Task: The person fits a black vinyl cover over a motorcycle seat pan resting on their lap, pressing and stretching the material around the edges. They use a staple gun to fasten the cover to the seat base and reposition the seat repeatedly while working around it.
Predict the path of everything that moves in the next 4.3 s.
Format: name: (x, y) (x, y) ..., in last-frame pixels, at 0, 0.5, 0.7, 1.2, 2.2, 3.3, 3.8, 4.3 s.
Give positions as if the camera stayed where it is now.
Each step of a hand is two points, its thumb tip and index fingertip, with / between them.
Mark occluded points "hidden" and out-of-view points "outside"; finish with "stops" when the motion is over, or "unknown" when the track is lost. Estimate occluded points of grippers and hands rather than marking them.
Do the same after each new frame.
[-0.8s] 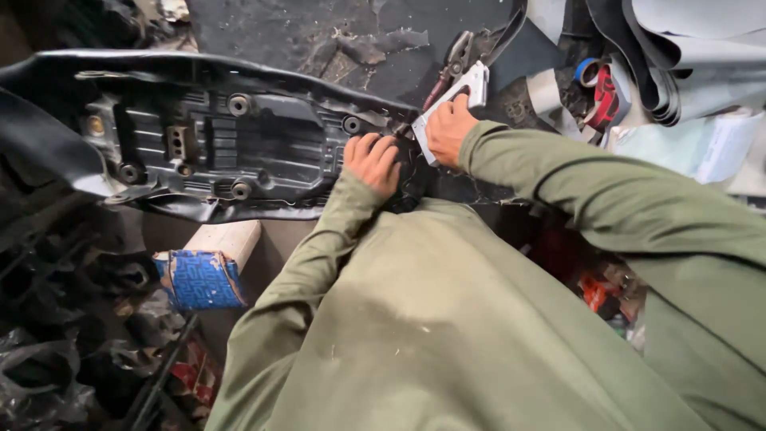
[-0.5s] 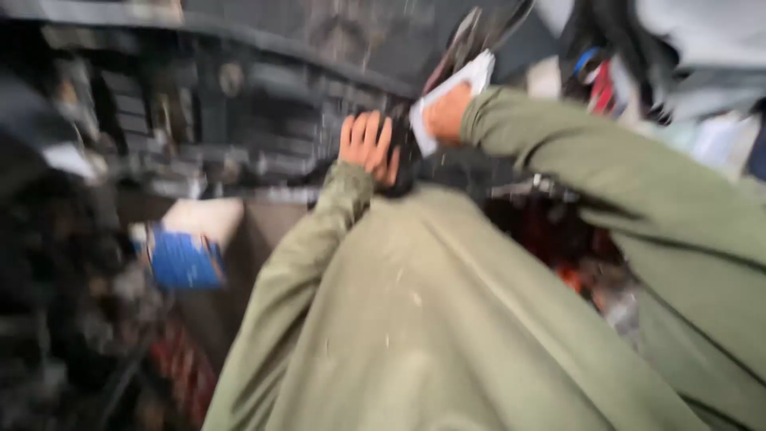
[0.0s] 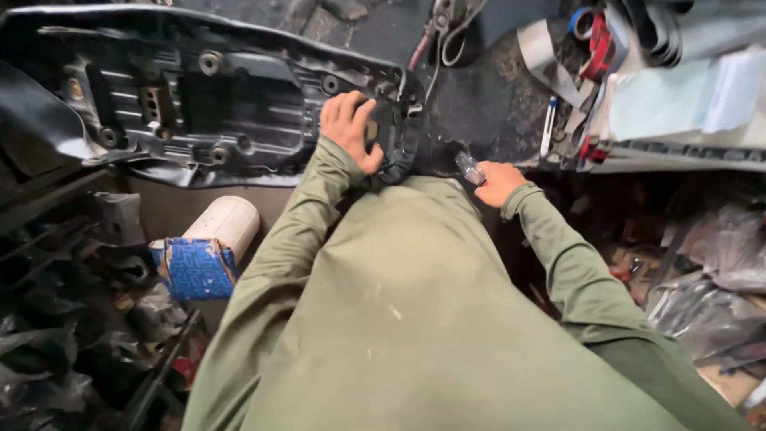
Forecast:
black vinyl-covered motorcycle seat: (203, 102) (239, 121) (229, 144) (237, 152) (254, 107) outside (214, 3) outside
silver staple gun: (472, 169) (454, 152) (478, 126) (486, 111) stops
left hand: (376, 145)/(372, 100) (366, 151)/(367, 116) (339, 138)/(336, 110) (225, 205)/(252, 198) (93, 180)/(111, 155) (163, 58)/(185, 46) (198, 39)/(147, 16) (240, 144)/(224, 102)
right hand: (478, 189)/(478, 170) (462, 183)/(470, 165) (469, 164)/(475, 145) (395, 192)/(418, 167) (399, 140)/(421, 130) outside (260, 78)/(299, 41) (277, 132)/(294, 89)

